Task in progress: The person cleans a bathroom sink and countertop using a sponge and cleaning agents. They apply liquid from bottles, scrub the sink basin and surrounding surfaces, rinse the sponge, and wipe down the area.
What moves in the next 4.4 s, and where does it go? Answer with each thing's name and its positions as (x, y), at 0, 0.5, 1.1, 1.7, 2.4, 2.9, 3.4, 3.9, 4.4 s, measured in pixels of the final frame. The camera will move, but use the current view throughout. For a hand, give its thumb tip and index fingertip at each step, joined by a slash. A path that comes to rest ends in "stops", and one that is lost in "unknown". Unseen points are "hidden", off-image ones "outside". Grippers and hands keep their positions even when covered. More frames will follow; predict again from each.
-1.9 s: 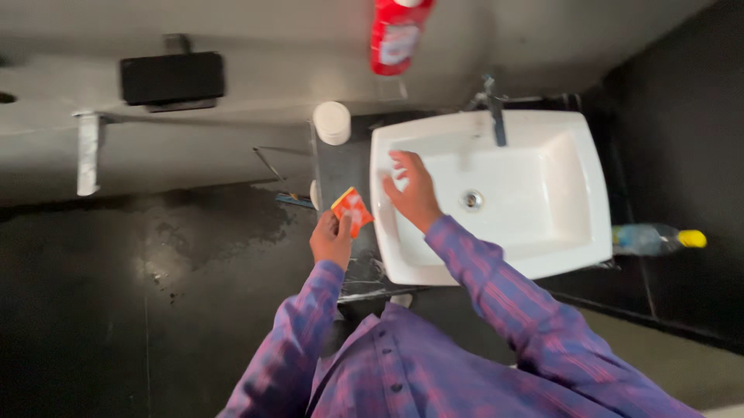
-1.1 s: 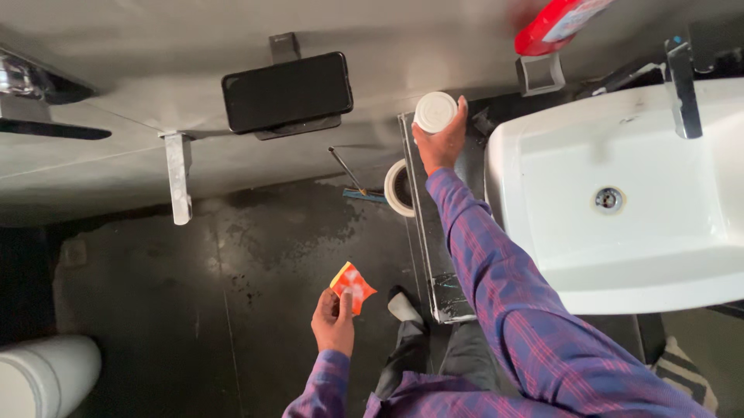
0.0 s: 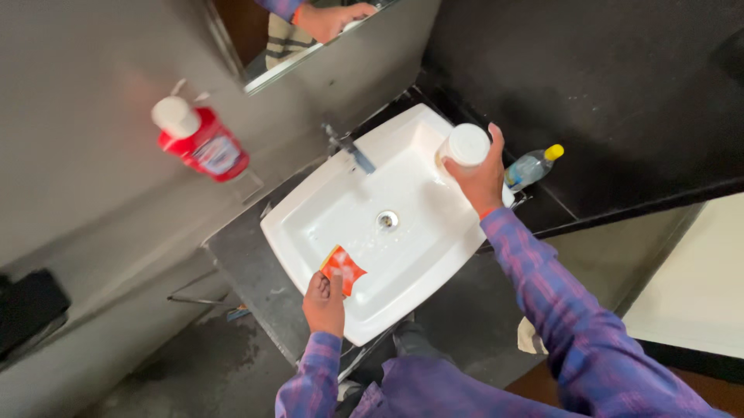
orange and yellow sponge: (342, 269) (413, 207) (414, 208) (386, 231) (303, 329) (330, 326) (341, 306) (354, 310) (341, 298)
white plastic bottle: (464, 149) (488, 76) (475, 84) (449, 100) stops
left hand: (336, 274)/(336, 271) (408, 209)/(404, 210) (411, 211)/(407, 212) (386, 236)/(376, 237) (307, 319)/(312, 321) (325, 337)/(326, 328) (342, 358)/(342, 346) (373, 334)/(363, 308) (375, 316)/(350, 293)
right hand: (446, 162)/(492, 124) (476, 92)/(513, 47) (467, 108)/(507, 52) (407, 265)/(395, 234) (314, 354)/(295, 337) (337, 354)/(326, 339) (333, 322)/(330, 315) (369, 303)/(358, 268) (365, 292)/(360, 265)

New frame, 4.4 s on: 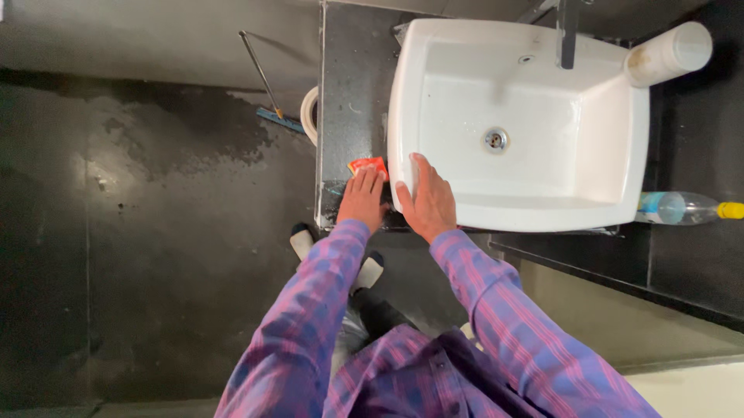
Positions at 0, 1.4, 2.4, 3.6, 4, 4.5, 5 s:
orange and yellow sponge: (369, 171) (353, 161) (343, 168) (375, 168) (369, 93) (368, 107) (353, 124)
left hand: (387, 210)/(380, 172) (373, 201)/(364, 161) (361, 206)/(352, 172) (387, 207)/(383, 173) (377, 126)/(376, 100) (377, 142)/(376, 113) (362, 162)/(358, 129)

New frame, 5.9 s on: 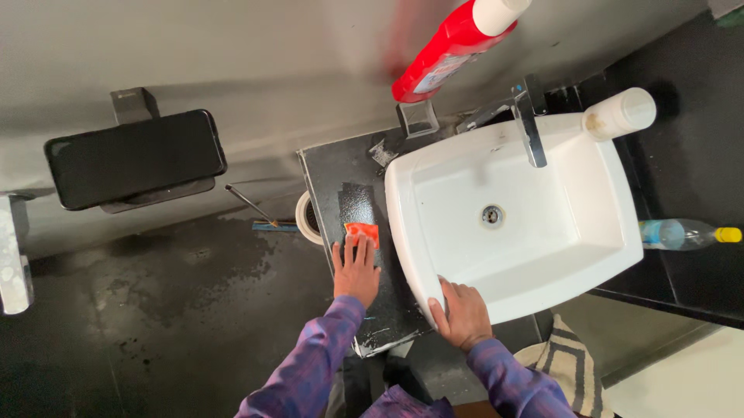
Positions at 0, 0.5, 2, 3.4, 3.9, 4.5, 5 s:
orange and yellow sponge: (362, 236) (359, 183) (355, 211) (327, 199) (324, 223) (322, 229) (294, 158)
left hand: (378, 270)/(368, 238) (364, 211)/(365, 185) (355, 224)/(356, 213) (331, 210)/(328, 199) (333, 230)/(323, 222) (333, 237)/(319, 230) (300, 163)/(292, 158)

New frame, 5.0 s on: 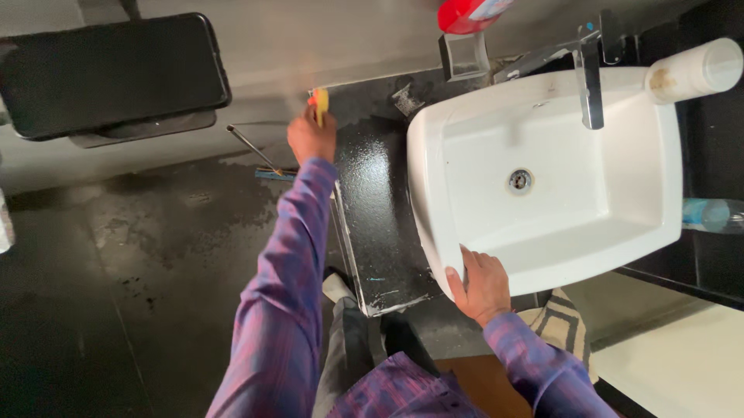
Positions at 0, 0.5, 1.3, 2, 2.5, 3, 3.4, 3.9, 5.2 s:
orange and yellow sponge: (319, 104) (348, 145) (413, 96) (379, 104) (400, 90) (381, 133) (376, 139) (385, 150) (368, 123)
left hand: (325, 110)/(317, 105) (350, 160)/(349, 144) (412, 100)/(420, 100) (365, 107)/(377, 90) (413, 104)/(420, 91) (381, 142)/(389, 135) (366, 141)/(372, 120) (380, 152)/(383, 132) (365, 126)/(356, 114)

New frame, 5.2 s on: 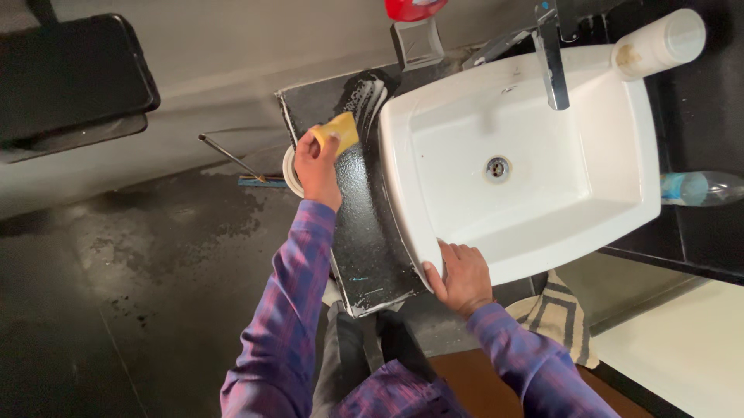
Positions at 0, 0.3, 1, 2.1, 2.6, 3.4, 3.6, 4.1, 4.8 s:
orange and yellow sponge: (335, 134) (358, 93) (375, 100) (362, 71) (362, 169) (319, 93) (304, 113) (318, 104) (345, 136)
left hand: (332, 137)/(322, 126) (365, 105)/(355, 80) (377, 94)/(379, 90) (376, 86)/(373, 86) (350, 170)/(363, 168) (324, 99)/(332, 98) (297, 121)/(316, 116) (309, 112)/(320, 98) (332, 149)/(347, 130)

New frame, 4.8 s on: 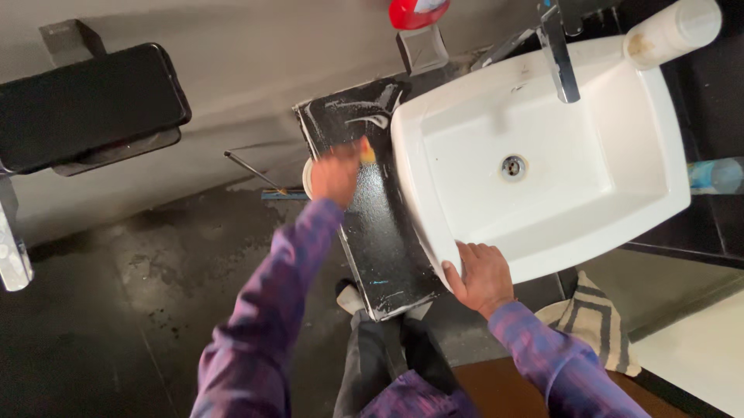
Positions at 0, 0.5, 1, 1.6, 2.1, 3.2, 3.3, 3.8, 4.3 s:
orange and yellow sponge: (358, 151) (378, 182) (375, 121) (376, 109) (349, 124) (397, 234) (420, 229) (504, 229) (497, 217)
left hand: (347, 164)/(360, 145) (369, 195)/(388, 190) (365, 127)/(378, 114) (376, 119)/(384, 106) (355, 130)/(346, 122) (394, 246)/(383, 222) (417, 241)/(406, 218) (503, 239)/(484, 216) (464, 283)/(450, 268)
right hand: (447, 261)/(457, 242) (449, 263)/(459, 244) (448, 269)/(455, 247) (441, 276)/(444, 251) (447, 269)/(452, 243) (449, 274)/(459, 252) (453, 267)/(459, 248) (530, 235)/(509, 222) (502, 229)/(501, 210)

